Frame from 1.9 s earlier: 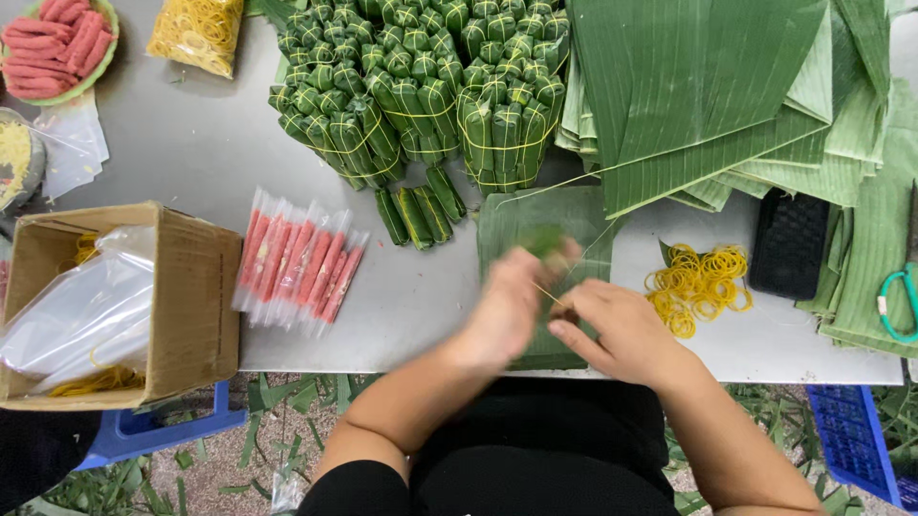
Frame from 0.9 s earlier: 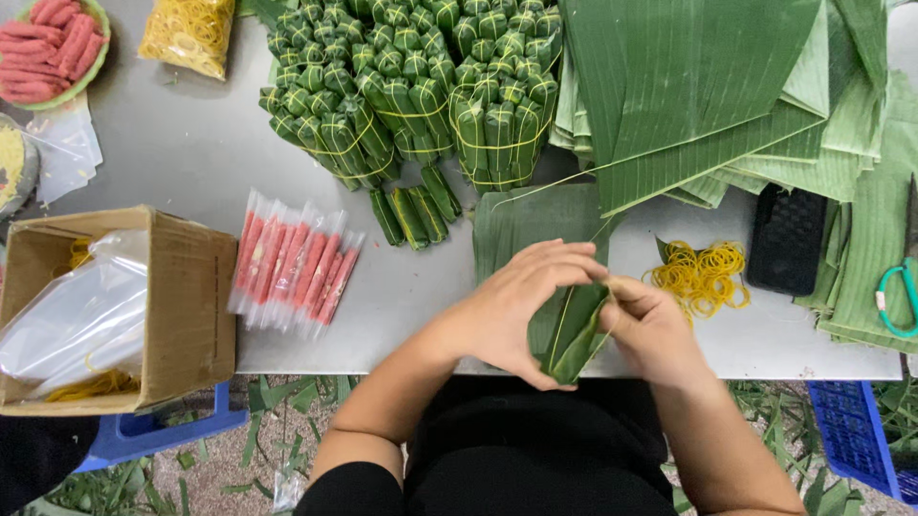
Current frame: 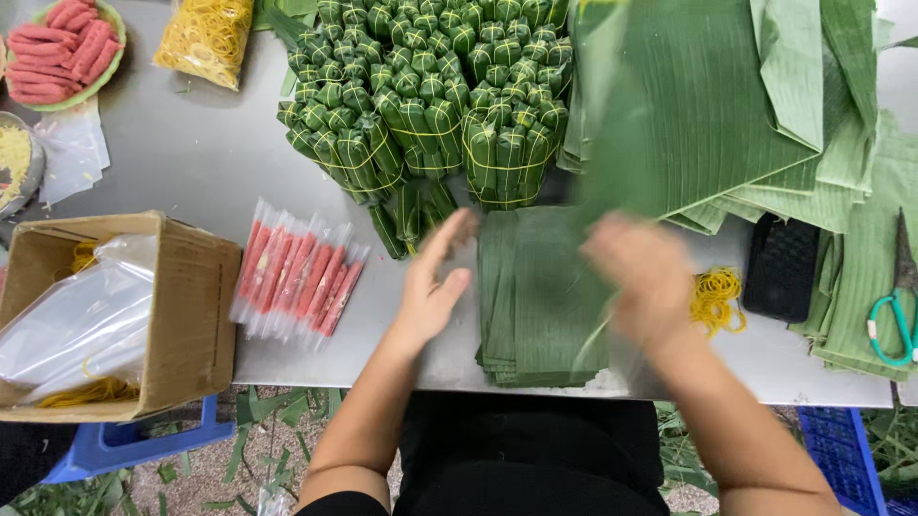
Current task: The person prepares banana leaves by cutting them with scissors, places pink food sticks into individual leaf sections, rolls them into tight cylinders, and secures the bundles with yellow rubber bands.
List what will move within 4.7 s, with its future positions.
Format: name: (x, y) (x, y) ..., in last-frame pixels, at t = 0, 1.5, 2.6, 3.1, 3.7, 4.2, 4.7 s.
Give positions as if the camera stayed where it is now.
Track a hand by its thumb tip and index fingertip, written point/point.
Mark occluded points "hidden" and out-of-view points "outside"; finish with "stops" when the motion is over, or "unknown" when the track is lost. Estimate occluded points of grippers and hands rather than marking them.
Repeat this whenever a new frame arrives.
banana leaf section: (614, 129) (507, 243) (495, 268) (487, 273) (490, 272) (475, 274) (464, 276)
large banana leaf with folded corner: (710, 107) (710, 107) (687, 114) (690, 77) (682, 83) stops
left hand: (476, 270)/(458, 215) (535, 252)/(552, 241) (505, 279)/(519, 269) (490, 278)/(511, 270) (502, 273)/(515, 265) (482, 268)/(492, 262) (472, 269)/(484, 262)
right hand: (620, 265)/(591, 243) (596, 290)/(596, 229) (643, 213)/(636, 177) (593, 151)/(627, 96) (568, 269)/(573, 263) (544, 267)/(552, 263) (633, 308)/(630, 311)

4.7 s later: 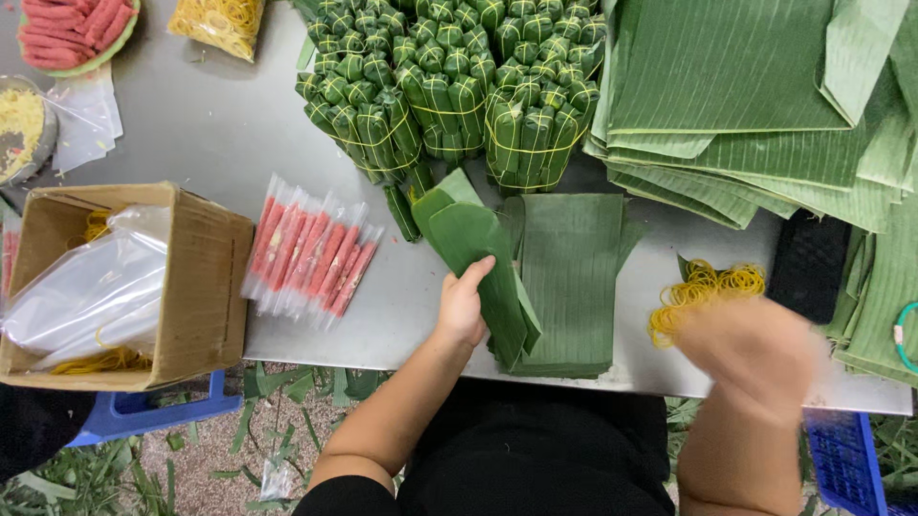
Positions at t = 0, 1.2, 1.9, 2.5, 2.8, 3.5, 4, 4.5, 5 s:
banana leaf section: (480, 265) (549, 332) (582, 304) (558, 274) (559, 273) (557, 274) (563, 260) (563, 272) (564, 262)
pink food stick in plastic sleeve: hidden hidden hidden hidden hidden (380, 261) (549, 285) (557, 309) hidden
left hand: (488, 258)/(500, 251) (546, 293)/(571, 293) (481, 307)/(480, 291) (379, 266)/(365, 243) (385, 262)/(373, 248) (388, 273)/(386, 247) (524, 277)/(531, 272) (541, 309)/(534, 301) (556, 305)/(552, 291)
right hand: (655, 305)/(650, 309) (547, 414)/(528, 344) (586, 316)/(578, 292) (532, 326)/(533, 296) (538, 321)/(537, 297) (543, 319)/(541, 293) (589, 313)/(579, 312) (572, 319)/(582, 312) (569, 311)/(572, 293)

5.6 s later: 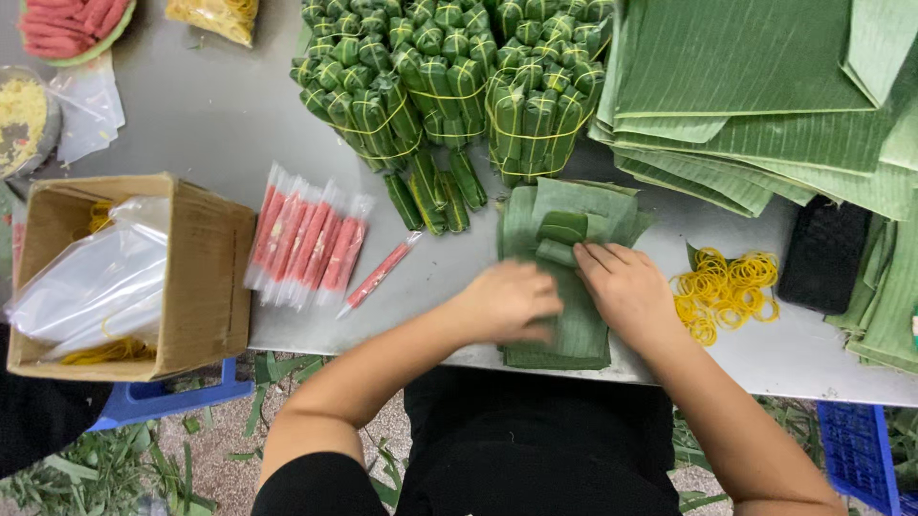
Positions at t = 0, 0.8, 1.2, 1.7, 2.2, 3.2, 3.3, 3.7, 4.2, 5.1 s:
banana leaf section: (561, 244) (565, 280) (571, 280) hidden hidden hidden hidden hidden hidden hidden
banana-leaf wrapper for a roll: (595, 212) (568, 235) (572, 235) (570, 244) (572, 209) (574, 283) (579, 288) (591, 293) (590, 317) (614, 334)
left hand: (541, 335)/(553, 306) (554, 280)/(552, 268) (559, 286)/(559, 270) (560, 257)/(559, 240) (566, 226)/(564, 202) (580, 305)/(592, 273) (581, 310)/(594, 255) (585, 347)/(577, 239) (563, 322)/(612, 277) (587, 356)/(627, 296)
right hand: (586, 276)/(579, 245) (575, 305)/(585, 280) (573, 293)/(578, 271) (576, 266)/(581, 243) (580, 234)/(578, 209) (575, 361)/(573, 293) (576, 359)/(580, 287) (607, 326)/(582, 267) (579, 329)/(575, 313) (635, 304)/(623, 296)

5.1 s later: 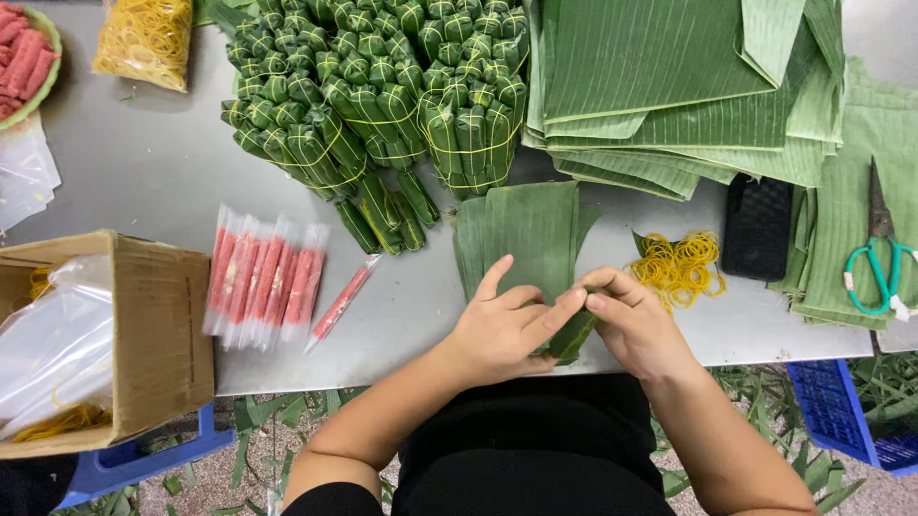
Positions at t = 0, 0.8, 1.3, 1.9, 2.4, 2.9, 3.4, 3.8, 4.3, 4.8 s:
banana-leaf wrapper for a roll: (572, 330) (564, 326) (526, 299) (508, 293) (508, 307) (527, 285) (474, 317) (417, 226) (404, 194) (412, 198)
yellow rubber band: hidden hidden (555, 295) (511, 289) (543, 280) (548, 296) (485, 317) hidden hidden hidden
large banana leaf with folded corner: (653, 54) (653, 54) (653, 54) (653, 54) (653, 54) (653, 54) (653, 54) (641, 46) (727, 8) (570, 140)
left hand: (554, 354)/(580, 292) (557, 379)/(558, 276) (523, 353)/(544, 262) (508, 338)/(534, 255) (541, 323)/(489, 280) (539, 329)/(522, 232) (478, 361)/(488, 259) (405, 258)/(392, 202) (428, 244)/(436, 217) (531, 190)/(546, 178)
right hand: (593, 299)/(582, 292) (668, 278)/(674, 271) (557, 300)/(555, 301) (513, 350)/(524, 340) (564, 292)/(540, 254) (544, 319)/(526, 276) (558, 245)/(535, 260) (614, 102)/(619, 86) (735, 42)/(732, 42) (595, 278)/(599, 271)

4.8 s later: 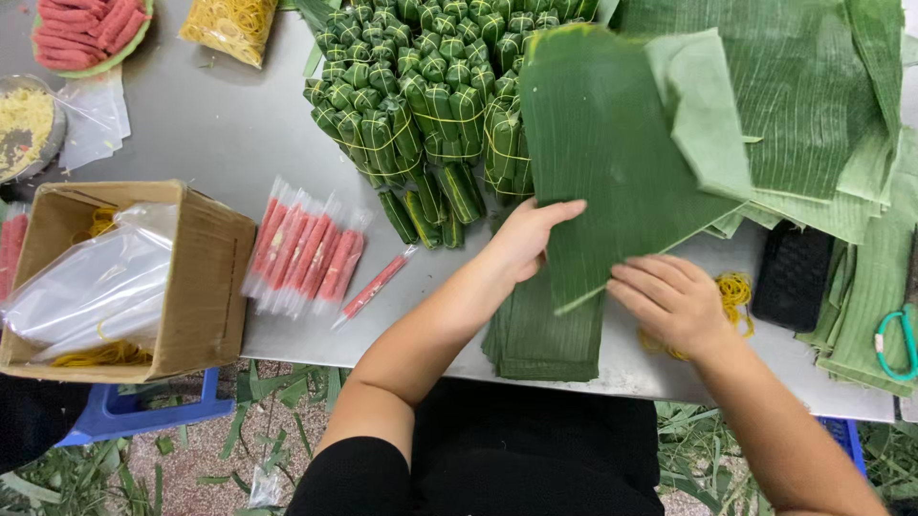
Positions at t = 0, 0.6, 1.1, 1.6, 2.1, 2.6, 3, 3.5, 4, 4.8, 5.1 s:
large banana leaf with folded corner: (624, 158) (598, 223) (443, 155) (546, 235) (391, 171) (434, 255) (365, 248) (576, 223) (557, 290) (540, 234) (540, 234)
torn banana leaf strip: hidden hidden hidden hidden (849, 213) (618, 237) (828, 202) (713, 255) (686, 244) (475, 218) (503, 210)
left hand: (577, 202)/(591, 192) (551, 216)/(558, 202) (430, 176)/(450, 190) (526, 255)/(533, 234) (363, 187)/(374, 157) (432, 211)/(440, 229) (403, 207)/(419, 216) (471, 253)/(527, 222) (531, 293)/(513, 240) (500, 217)/(525, 219) (509, 248)/(510, 222)
right hand: (631, 293)/(635, 287) (648, 294)/(636, 268) (661, 298)/(658, 264) (628, 294)/(613, 258) (764, 312)/(732, 300) (609, 297)/(595, 307) (711, 297)/(680, 303) (640, 319)/(645, 311) (673, 326)/(657, 346) (724, 374)/(726, 397) (730, 443)/(716, 437)

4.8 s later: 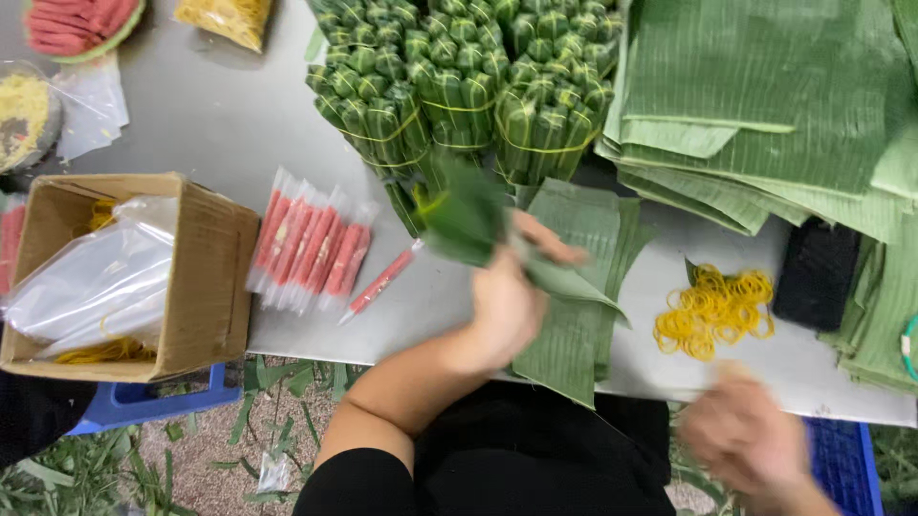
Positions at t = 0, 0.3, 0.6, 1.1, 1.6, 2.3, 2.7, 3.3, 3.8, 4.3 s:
pink food stick in plastic sleeve: (382, 281) (382, 281) (382, 281) (382, 281) (382, 281) (382, 281) (420, 276) (553, 311) (556, 312) hidden
torn banana leaf strip: (480, 222) (509, 213) (619, 305) (591, 302) (562, 334) (555, 321) (565, 281) stops
left hand: (506, 222)/(532, 225) (515, 253)/(516, 225) (597, 321)/(607, 305) (586, 306)/(581, 289) (542, 298)/(571, 303) (512, 330)/(503, 308) (425, 284)/(417, 256) (525, 295)/(514, 298) (547, 333)/(550, 307) (550, 303)/(556, 283)
right hand: (733, 383)/(734, 408) (736, 452)/(722, 445) (631, 333)/(621, 311) (602, 309)/(612, 290) (560, 396)/(538, 344) (586, 322)/(584, 304) (531, 333)/(534, 299) (586, 319)/(594, 330) (569, 341)/(562, 314) (569, 307)/(571, 286)

